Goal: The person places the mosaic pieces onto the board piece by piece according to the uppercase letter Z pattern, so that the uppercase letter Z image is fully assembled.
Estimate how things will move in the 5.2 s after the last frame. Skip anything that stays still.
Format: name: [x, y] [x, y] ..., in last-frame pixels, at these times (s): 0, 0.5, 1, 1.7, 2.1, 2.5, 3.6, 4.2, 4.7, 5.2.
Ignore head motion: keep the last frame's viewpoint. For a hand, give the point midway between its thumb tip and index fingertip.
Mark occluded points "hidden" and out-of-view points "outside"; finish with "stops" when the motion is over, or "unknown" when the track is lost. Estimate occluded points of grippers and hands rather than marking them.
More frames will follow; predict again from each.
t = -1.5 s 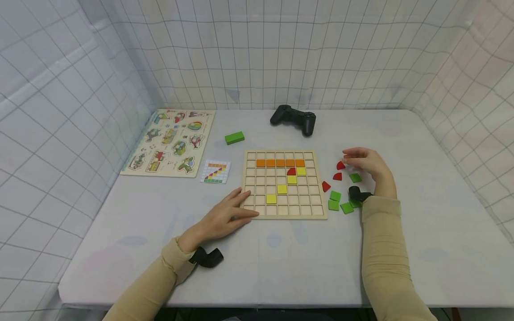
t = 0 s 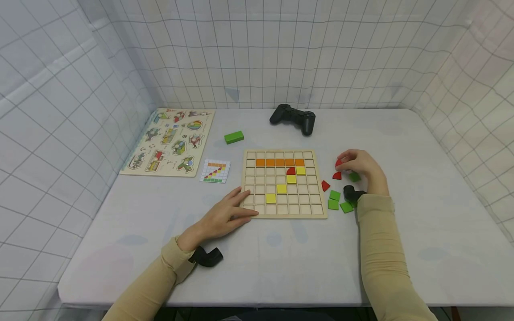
red quarter-circle mosaic piece: [339, 163] [322, 157] [286, 168] [281, 180] stops
right hand: [329, 164] [315, 155] [281, 164] [275, 176] [279, 169] [304, 154] [326, 161] [329, 166] [328, 170] [328, 173]

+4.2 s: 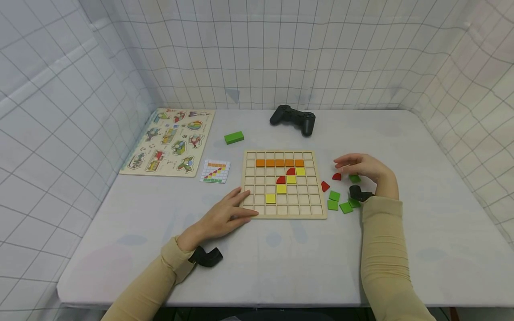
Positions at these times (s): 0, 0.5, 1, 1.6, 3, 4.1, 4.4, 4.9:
red quarter-circle mosaic piece: [337, 177] [337, 177] [336, 176] [334, 170] [270, 186] stops
right hand: [329, 166] [327, 171] [328, 173] [325, 172] [264, 183] [289, 166] [307, 159] [316, 166]

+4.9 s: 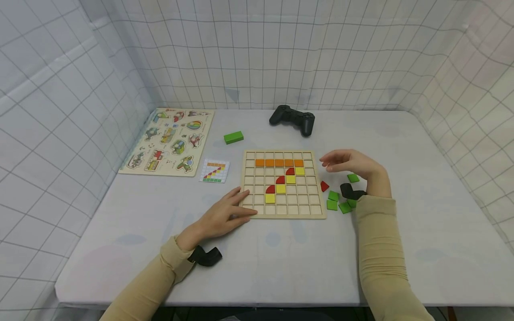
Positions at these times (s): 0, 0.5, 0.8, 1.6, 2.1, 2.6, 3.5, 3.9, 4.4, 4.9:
red quarter-circle mosaic piece: [324, 186] [324, 186] [324, 186] [324, 187] [324, 186] [327, 185] [283, 177] [263, 192] [259, 199] [260, 199]
right hand: [316, 166] [315, 177] [315, 179] [315, 183] [316, 185] [319, 186] [278, 173] [256, 188] [252, 194] [252, 192]

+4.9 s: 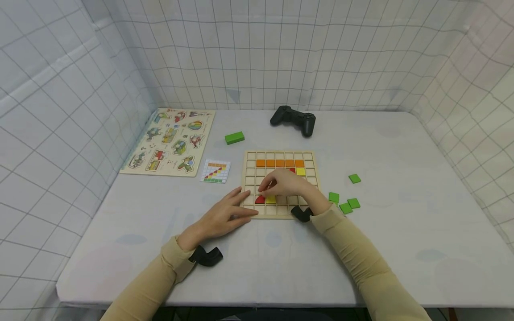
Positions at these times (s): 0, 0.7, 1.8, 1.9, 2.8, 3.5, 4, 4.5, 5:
green square mosaic tile: [355, 178] [355, 178] [355, 178] [355, 178] [355, 178] [356, 178] [345, 172] [305, 172] [265, 196]
right hand: [253, 193] [302, 157] [345, 161] [345, 163] [347, 175] [346, 177] [336, 174] [299, 172] [259, 196]

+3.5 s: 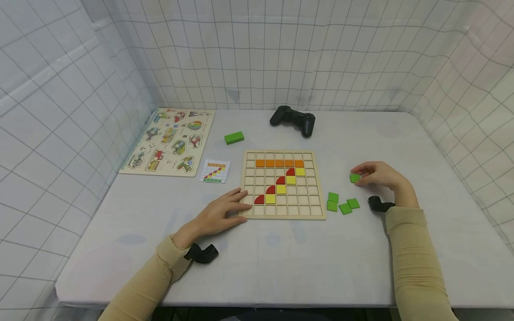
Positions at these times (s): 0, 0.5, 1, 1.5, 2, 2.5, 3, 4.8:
green square mosaic tile: [355, 178] [344, 172] [304, 173] [264, 197] [259, 209] stops
right hand: [345, 177] [336, 175] [298, 172] [258, 196] [252, 206] [266, 192] [307, 180] [322, 188]

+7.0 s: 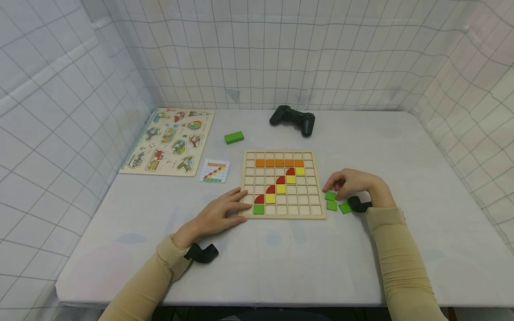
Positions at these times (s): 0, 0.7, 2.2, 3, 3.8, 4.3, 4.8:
green square mosaic tile: [331, 195] [330, 193] [276, 194] [270, 209] stops
right hand: [323, 196] [324, 195] [272, 192] [265, 205] [303, 172] [318, 177] [319, 185]

